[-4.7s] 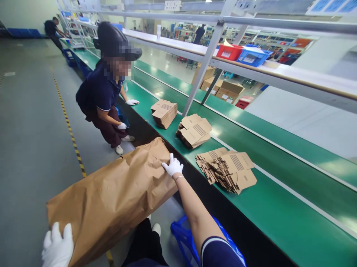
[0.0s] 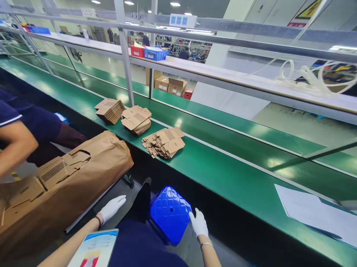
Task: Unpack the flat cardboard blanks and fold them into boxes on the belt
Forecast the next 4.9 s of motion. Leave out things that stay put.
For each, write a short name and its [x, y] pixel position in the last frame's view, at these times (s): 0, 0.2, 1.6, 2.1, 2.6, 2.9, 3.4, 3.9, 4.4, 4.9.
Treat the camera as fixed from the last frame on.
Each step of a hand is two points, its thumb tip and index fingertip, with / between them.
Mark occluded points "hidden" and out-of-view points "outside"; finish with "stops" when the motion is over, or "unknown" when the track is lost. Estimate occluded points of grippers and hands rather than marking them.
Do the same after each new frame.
dark blue plastic stool: [170, 214] [171, 207] hidden hidden hidden hidden hidden hidden hidden hidden
stack of flat cardboard blanks: [165, 142] [165, 142] [173, 136] [177, 141] [184, 148] [187, 137] [182, 147] [169, 141] [167, 144] [168, 145]
right hand: [191, 210]/[195, 207] [188, 181]/[194, 177] [179, 144]/[175, 144] unknown

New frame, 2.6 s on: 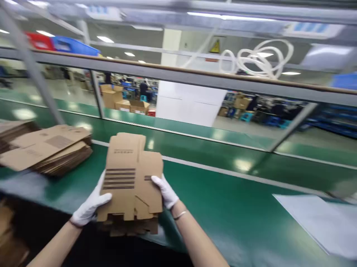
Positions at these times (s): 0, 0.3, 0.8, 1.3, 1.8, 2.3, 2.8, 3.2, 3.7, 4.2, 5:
stack of flat cardboard blanks: [131, 182] [119, 157] [125, 181] [105, 173] [104, 181] [109, 181] [95, 173] [97, 176] [82, 177] stops
brown DC 56 cardboard box: hidden hidden hidden hidden hidden hidden hidden hidden [139, 149] [168, 164] [157, 180]
left hand: [108, 192]/[105, 171] [100, 185]/[106, 151] [108, 199]/[118, 177] [93, 156]/[95, 156] [62, 167]/[71, 158] [121, 147]/[106, 140] [95, 136]/[85, 129] [93, 142]/[85, 131] [135, 121]/[134, 119] [168, 140]/[148, 128] [142, 150]/[143, 158]
right hand: [152, 176]/[150, 165] [150, 169]/[161, 141] [144, 184]/[154, 156] [132, 173]/[126, 171] [135, 186]/[124, 185] [118, 195]/[131, 179] [116, 181]/[123, 171] [126, 178]/[128, 169] [141, 145]/[153, 130] [185, 154]/[178, 146] [173, 160]/[171, 151]

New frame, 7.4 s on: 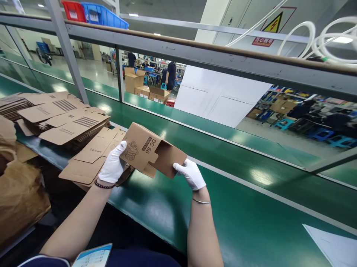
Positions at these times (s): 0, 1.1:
right hand: [174, 162]/[175, 160] [182, 157]/[182, 160]

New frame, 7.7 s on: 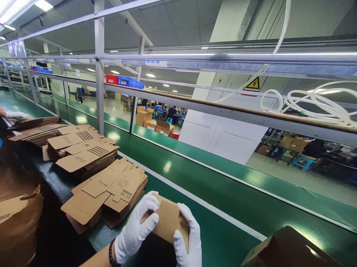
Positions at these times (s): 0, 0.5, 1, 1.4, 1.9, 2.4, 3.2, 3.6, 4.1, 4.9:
brown DC 56 cardboard box: [166, 221] [164, 232] [162, 221] [149, 193] [145, 195] [140, 191] [139, 192] [136, 189] [138, 192] [121, 185]
left hand: [157, 214]/[160, 208] [153, 215]/[162, 220] [157, 233]/[158, 202] [121, 179]/[125, 173] [119, 179]/[124, 174] [111, 174]/[118, 170] [108, 175]/[118, 172] [102, 174]/[113, 169] [107, 175]/[117, 172] [90, 172]/[102, 170]
right hand: [177, 229]/[179, 209] [177, 231]/[170, 227] [199, 232]/[191, 205] [179, 210]/[180, 200] [172, 218]/[173, 206] [178, 217]/[181, 221] [170, 215]/[165, 205] [171, 212]/[167, 205] [169, 213]/[167, 211] [213, 203]/[206, 197]

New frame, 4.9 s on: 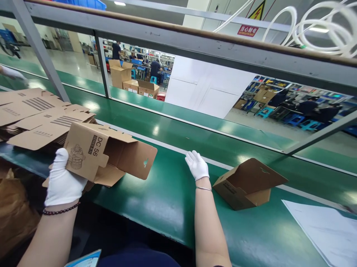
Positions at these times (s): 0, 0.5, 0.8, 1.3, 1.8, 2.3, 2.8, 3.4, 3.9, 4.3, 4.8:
brown DC 56 cardboard box: [105, 154] [149, 163] [199, 167] [238, 190] [242, 182] stops
left hand: [59, 147]/[76, 142] [126, 168]/[124, 156] [153, 201]/[155, 188] [154, 208]/[160, 196] [149, 197]/[155, 186] [172, 178]/[171, 178] [167, 172]/[167, 175] [170, 174]/[171, 177] stops
right hand: [198, 152]/[193, 149] [159, 168]/[160, 155] [187, 179]/[182, 181] [221, 185]/[219, 180] [154, 182]/[152, 184] [172, 169]/[167, 169] [169, 167]/[166, 173] [172, 168]/[167, 170] stops

